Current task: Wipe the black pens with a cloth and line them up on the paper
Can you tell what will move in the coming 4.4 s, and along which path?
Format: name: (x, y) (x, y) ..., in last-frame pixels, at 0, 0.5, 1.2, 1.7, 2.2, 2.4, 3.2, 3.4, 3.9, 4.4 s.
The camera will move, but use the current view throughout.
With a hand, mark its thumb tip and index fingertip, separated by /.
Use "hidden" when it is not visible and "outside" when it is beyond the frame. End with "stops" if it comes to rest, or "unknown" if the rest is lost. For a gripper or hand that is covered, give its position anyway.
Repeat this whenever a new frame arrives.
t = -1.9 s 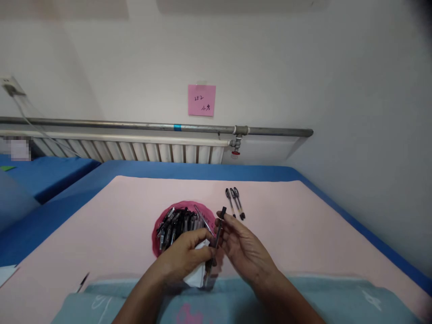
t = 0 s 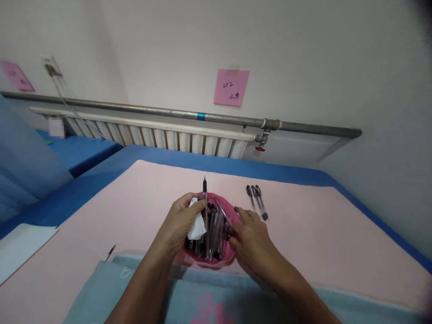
crumpled white tissue: (197, 226) (197, 226) (208, 232) (205, 227) (206, 229) (207, 230) (208, 231) (208, 232) (208, 232) (210, 235)
black pen with clear barrel: (205, 202) (206, 203) (219, 210) (213, 206) (214, 206) (215, 207) (216, 209) (216, 210) (215, 210) (218, 213)
black rubber pen grip: (205, 186) (206, 187) (214, 194) (201, 189) (202, 190) (202, 192) (204, 193) (204, 193) (205, 194) (211, 196)
left hand: (210, 199)/(207, 200) (210, 199)/(207, 201) (223, 208)/(218, 207) (216, 199)/(210, 201) (217, 202)/(211, 203) (219, 202)/(212, 204) (221, 205)/(215, 205) (220, 205)/(216, 205) (218, 206)/(215, 206) (223, 212)/(219, 211)
right hand: (236, 236)/(228, 231) (235, 232)/(229, 230) (245, 222)/(242, 219) (231, 230)/(231, 227) (231, 230)/(232, 229) (231, 229)/(232, 231) (233, 229)/(229, 225) (232, 232)/(229, 227) (231, 235)/(227, 224) (230, 236)/(224, 225)

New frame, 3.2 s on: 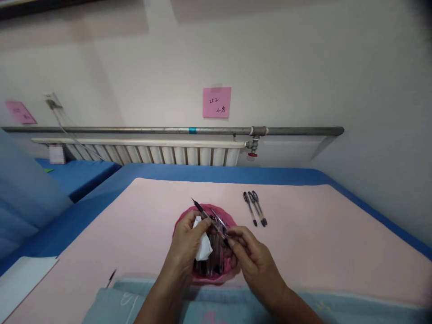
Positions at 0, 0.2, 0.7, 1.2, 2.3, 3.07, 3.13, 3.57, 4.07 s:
crumpled white tissue: (204, 245) (205, 246) (205, 246) (207, 249) (171, 243) (187, 249) (185, 247) (198, 235) (212, 227)
black pen with clear barrel: (211, 221) (211, 222) (210, 222) (213, 225) (262, 232) (256, 231) (256, 231) (255, 226) (254, 225)
black rubber pen grip: (198, 206) (198, 207) (199, 207) (205, 209) (267, 215) (259, 214) (258, 214) (258, 210) (258, 209)
left hand: (214, 217)/(210, 218) (214, 217)/(211, 217) (213, 218)/(211, 219) (217, 224)/(214, 223) (182, 216)/(181, 224) (193, 222)/(195, 226) (192, 220)/(193, 224) (206, 213)/(204, 216) (218, 209)/(213, 215)
right hand: (229, 240)/(225, 236) (228, 244)/(225, 238) (229, 247)/(223, 235) (227, 248)/(220, 237) (256, 242)/(256, 234) (249, 234)/(249, 234) (249, 233)/(249, 233) (248, 229)/(249, 231) (248, 227)/(250, 229)

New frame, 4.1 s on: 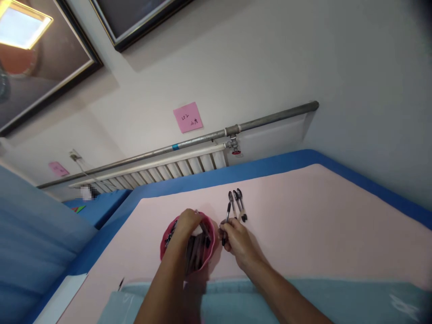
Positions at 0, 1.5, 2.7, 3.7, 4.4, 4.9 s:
crumpled white tissue: (197, 230) (196, 233) (177, 235) (179, 240) (184, 240) (183, 239)
black pen with clear barrel: (226, 222) (225, 220) (205, 228) stops
black rubber pen grip: (229, 207) (226, 207) (198, 224) (197, 230) (198, 227) (196, 225)
left hand: (200, 213)/(198, 219) (204, 213)/(200, 210) (185, 218)/(186, 218) (190, 225)/(190, 222) (193, 220)/(190, 224) (191, 220)/(189, 223)
right hand: (221, 225)/(222, 227) (221, 225)/(221, 226) (212, 234)/(204, 226) (210, 240)/(205, 235) (210, 239)/(208, 238) (210, 237)/(207, 239)

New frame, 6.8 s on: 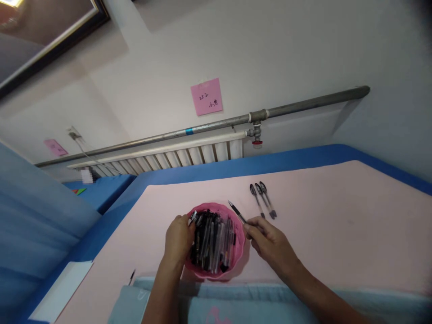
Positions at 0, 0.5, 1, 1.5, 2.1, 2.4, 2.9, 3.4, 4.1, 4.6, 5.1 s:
crumpled white tissue: (190, 221) (193, 235) (200, 235) (207, 239) (200, 237) (192, 234) (189, 240) (202, 231) (194, 248) (196, 251) (197, 252)
black pen with clear barrel: (244, 221) (224, 236) (227, 234) (226, 229) (275, 196) (275, 194) (267, 192) (271, 202) stops
clear pen cap with black clip: (194, 216) (207, 207) (211, 205) (212, 210) (267, 185) (270, 187) (264, 187) stops
black rubber pen grip: (236, 210) (216, 230) (220, 228) (222, 223) hidden hidden hidden hidden hidden hidden hidden
left hand: (193, 222)/(194, 222) (206, 212)/(202, 217) (210, 211)/(206, 216) (220, 217)/(214, 216) (209, 212)/(207, 214) (199, 210)/(197, 210) (194, 219)/(194, 222) (205, 232)/(204, 233) (197, 224)/(198, 224) (198, 225)/(200, 228) (199, 226)/(201, 229)
right hand: (246, 223)/(246, 231) (233, 245)/(231, 252) (234, 242)/(233, 251) (235, 239)/(236, 250) (280, 200)/(275, 205) (279, 195)/(278, 204) (268, 196)/(263, 199) (257, 202)/(253, 207) (236, 223)/(231, 227) (228, 228)/(231, 236) (230, 225)/(228, 232)

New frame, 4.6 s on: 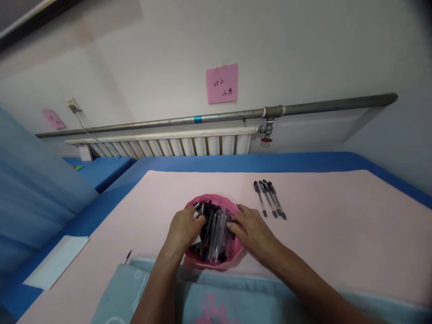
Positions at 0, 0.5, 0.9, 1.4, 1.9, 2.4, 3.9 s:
crumpled white tissue: (196, 238) (197, 239) (197, 234) (187, 219) (196, 224) (197, 234) (208, 242)
black pen with clear barrel: hidden hidden (230, 206) (215, 226) (231, 213) (228, 205) (235, 205)
left hand: (201, 214)/(201, 218) (202, 215)/(203, 219) (206, 211)/(208, 211) (192, 192)/(191, 195) (202, 195)/(199, 203) (203, 212)/(202, 213) (223, 224)/(223, 226)
right hand: (231, 221)/(232, 229) (232, 218)/(230, 224) (229, 209)/(228, 213) (220, 231)/(217, 236) (228, 215)/(229, 223) (228, 216)/(227, 219) (236, 202)/(237, 208)

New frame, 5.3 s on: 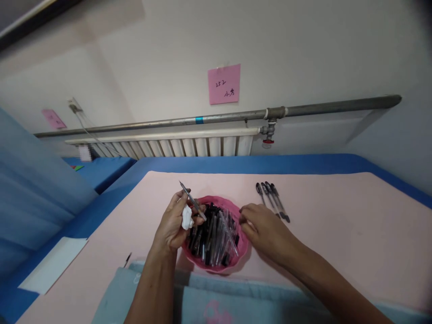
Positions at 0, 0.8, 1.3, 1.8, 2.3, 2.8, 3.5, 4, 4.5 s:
crumpled white tissue: (187, 218) (191, 223) (212, 247) (218, 251) (218, 251) (219, 250) (208, 239) (175, 216) (171, 215)
black pen with clear barrel: (193, 202) (199, 204) (230, 214) (239, 219) (239, 218) (237, 219) (220, 209) (172, 194) (168, 194)
black rubber pen grip: hidden hidden (253, 196) (253, 193) (248, 198) (243, 203) (224, 197) (168, 181) (163, 182)
left hand: (189, 193)/(188, 192) (199, 200)/(198, 201) (230, 218)/(231, 216) (237, 225)/(238, 222) (236, 227)/(239, 224) (236, 224)/(239, 221) (222, 211)/(222, 211) (176, 192)/(176, 191) (171, 190)/(172, 192)
right hand: (244, 222)/(240, 227) (237, 232)/(231, 227) (257, 194)/(258, 191) (258, 193)/(257, 188) (250, 198)/(250, 192) (243, 205)/(244, 196) (245, 202)/(244, 195) (249, 203)/(247, 204) (201, 236)/(194, 243)

